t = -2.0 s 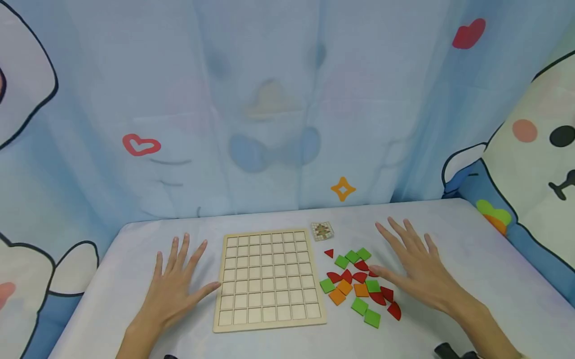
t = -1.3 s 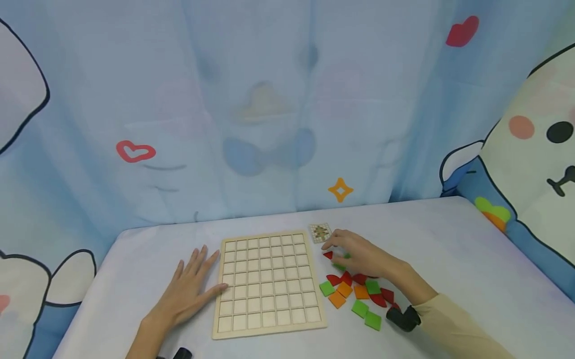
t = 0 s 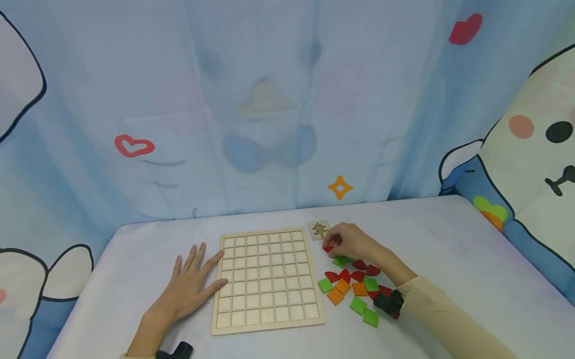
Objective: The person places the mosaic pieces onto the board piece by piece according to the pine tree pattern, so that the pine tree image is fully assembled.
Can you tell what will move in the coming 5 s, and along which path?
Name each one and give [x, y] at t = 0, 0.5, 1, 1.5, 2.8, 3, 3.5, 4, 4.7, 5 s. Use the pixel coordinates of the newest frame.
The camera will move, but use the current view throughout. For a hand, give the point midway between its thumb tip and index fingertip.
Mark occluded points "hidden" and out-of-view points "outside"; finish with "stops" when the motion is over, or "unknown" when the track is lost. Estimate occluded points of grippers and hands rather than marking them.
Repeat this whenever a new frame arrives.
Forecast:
red triangle mosaic piece: [328, 249] [328, 249] [317, 245] [279, 238] [262, 241] stops
right hand: [341, 251] [340, 248] [330, 245] [295, 235] [276, 235] [277, 236] [281, 236] [318, 266] [339, 276] [341, 276]

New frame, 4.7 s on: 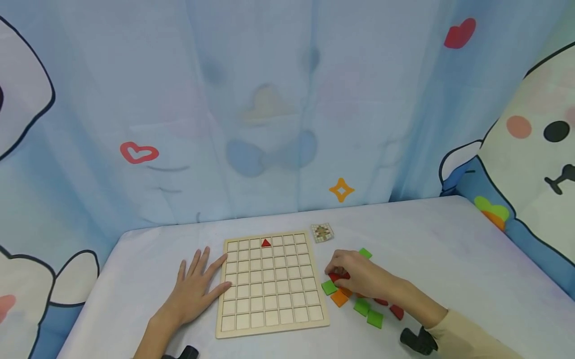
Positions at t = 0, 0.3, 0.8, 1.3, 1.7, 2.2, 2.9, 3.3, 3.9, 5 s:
red quarter-circle mosaic piece: [335, 277] [334, 276] [337, 277] [332, 270] [293, 263] [263, 251] [255, 255] stops
right hand: [343, 278] [345, 278] [346, 279] [341, 271] [310, 262] [277, 253] [268, 248] [269, 249] [270, 250] [323, 279]

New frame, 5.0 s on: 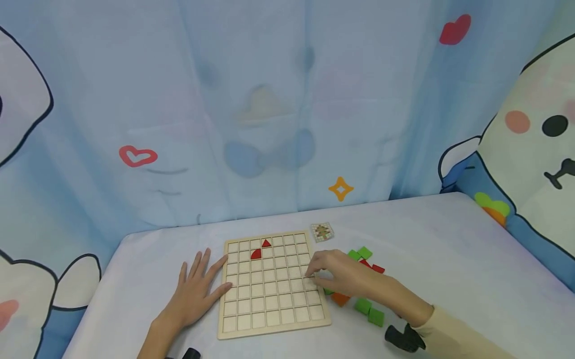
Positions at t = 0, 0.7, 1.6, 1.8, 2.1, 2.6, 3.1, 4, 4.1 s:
green square mosaic piece: [327, 291] [328, 284] [331, 284] [331, 283] [332, 281] [298, 259] [267, 249] stops
right hand: [324, 278] [336, 285] [339, 286] [339, 285] [342, 279] [311, 256] [282, 246] stops

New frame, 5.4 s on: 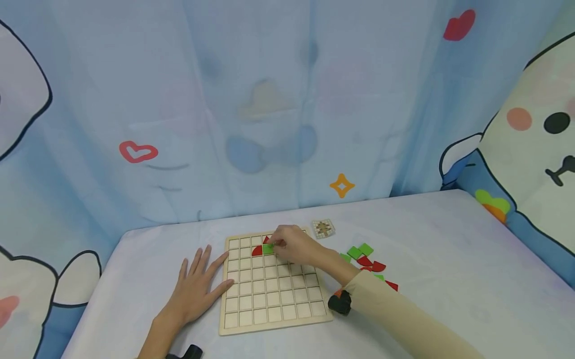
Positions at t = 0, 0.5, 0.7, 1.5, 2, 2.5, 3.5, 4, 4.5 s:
red quarter-circle mosaic piece: [353, 275] [353, 275] [353, 275] [352, 274] [351, 274] [351, 272] [303, 253] [278, 246] [279, 247]
right hand: [288, 245] [340, 264] [354, 269] [364, 274] [363, 275] [361, 273] [316, 249] [293, 243] [292, 243]

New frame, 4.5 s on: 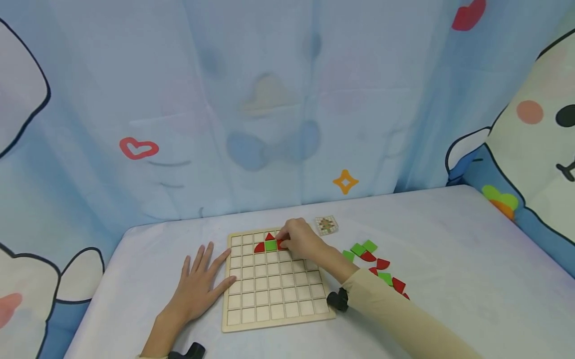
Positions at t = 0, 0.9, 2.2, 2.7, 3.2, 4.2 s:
red quarter-circle mosaic piece: hidden [373, 271] [371, 271] [367, 270] [366, 269] [250, 257]
right hand: [295, 240] [295, 241] [379, 275] [377, 272] [376, 270] [265, 253]

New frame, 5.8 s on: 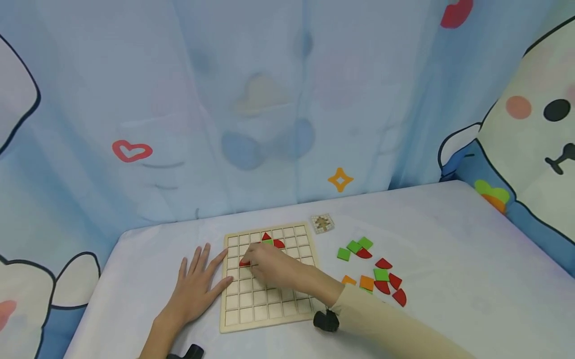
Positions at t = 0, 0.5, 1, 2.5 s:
right hand: [266, 265] [322, 264] [351, 252] [346, 251]

